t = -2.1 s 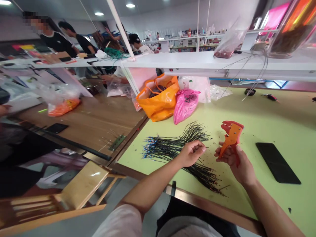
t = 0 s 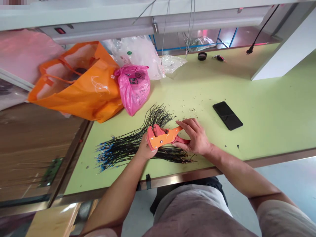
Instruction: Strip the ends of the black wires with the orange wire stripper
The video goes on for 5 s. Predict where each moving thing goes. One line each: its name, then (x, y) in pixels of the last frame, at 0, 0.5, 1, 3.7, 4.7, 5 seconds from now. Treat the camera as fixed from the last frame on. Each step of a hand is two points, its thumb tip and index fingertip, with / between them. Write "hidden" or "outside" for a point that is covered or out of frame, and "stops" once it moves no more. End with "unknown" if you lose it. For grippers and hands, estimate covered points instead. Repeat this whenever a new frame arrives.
orange wire stripper: (164, 138) (165, 140) (166, 140) (168, 130) (180, 119) (180, 120)
left hand: (163, 133)/(162, 134) (163, 133)/(163, 135) (163, 132)/(163, 134) (169, 128)/(167, 130) (174, 134)/(176, 137) (173, 134)/(176, 136)
right hand: (172, 144)/(175, 123) (172, 142)/(176, 128) (174, 141)/(178, 130) (172, 143)/(171, 136) (174, 134)/(178, 128) (176, 134)/(178, 129)

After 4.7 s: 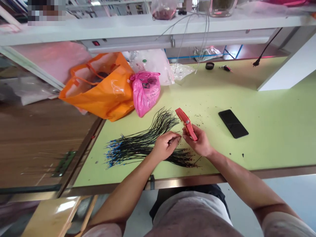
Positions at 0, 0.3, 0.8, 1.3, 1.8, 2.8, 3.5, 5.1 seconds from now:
orange wire stripper: (186, 123) (187, 124) (196, 118) (189, 121) (175, 132) (172, 140) stops
single black wire: (175, 138) (175, 139) (176, 137) (168, 135) hidden hidden hidden hidden
left hand: (179, 138)/(181, 140) (179, 138)/(181, 140) (181, 137)/(182, 139) (176, 134)/(176, 134) (173, 136)/(170, 134) (167, 132)/(167, 135) (170, 136)/(169, 137) (168, 133)/(168, 135)
right hand: (180, 138)/(184, 132) (182, 137)/(184, 133) (185, 134)/(187, 132) (185, 132)/(188, 126) (182, 139)/(183, 129) (181, 141)/(181, 130) (181, 141)/(183, 134) (182, 141)/(182, 130)

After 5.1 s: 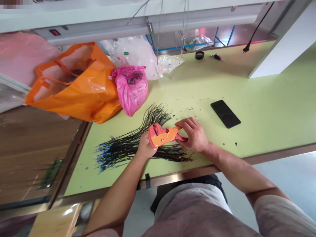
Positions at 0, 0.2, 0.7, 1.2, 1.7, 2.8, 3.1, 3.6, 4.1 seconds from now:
left hand: (158, 130)/(160, 132) (163, 137)/(161, 134) (156, 133)/(161, 134) unknown

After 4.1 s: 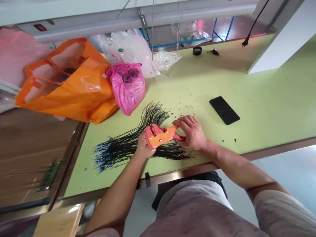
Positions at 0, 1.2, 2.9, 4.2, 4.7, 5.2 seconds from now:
orange wire stripper: (161, 137) (161, 138) (163, 134) (176, 130) (173, 132) (179, 121)
left hand: (162, 136)/(162, 132) (155, 128)/(161, 132) (163, 136)/(159, 134) unknown
right hand: (172, 136)/(172, 124) (171, 135)/(172, 124) (175, 134)/(178, 134) (175, 140)/(171, 133) (172, 144)/(170, 138) (173, 138)/(173, 134)

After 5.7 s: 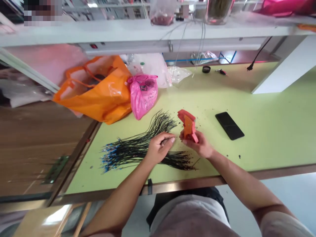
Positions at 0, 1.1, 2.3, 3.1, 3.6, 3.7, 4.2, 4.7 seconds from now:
orange wire stripper: (188, 126) (188, 136) (191, 126) (183, 125) (170, 141) (170, 140) (170, 140) (170, 143)
single black wire: (169, 139) (173, 141) (169, 138) (163, 134) hidden hidden hidden hidden
left hand: (175, 139)/(176, 139) (178, 140)/(180, 141) (176, 137)/(177, 141) (170, 133)/(167, 135) (172, 139)/(167, 137) (171, 139)/(166, 138) (171, 142)/(167, 141) (170, 144)/(168, 139)
right hand: (183, 142)/(183, 137) (183, 145)/(180, 140) (185, 142)/(184, 137) (186, 139)/(183, 132) (176, 147)/(180, 132) (176, 147)/(181, 132) (176, 146)/(181, 129) (176, 147)/(180, 135)

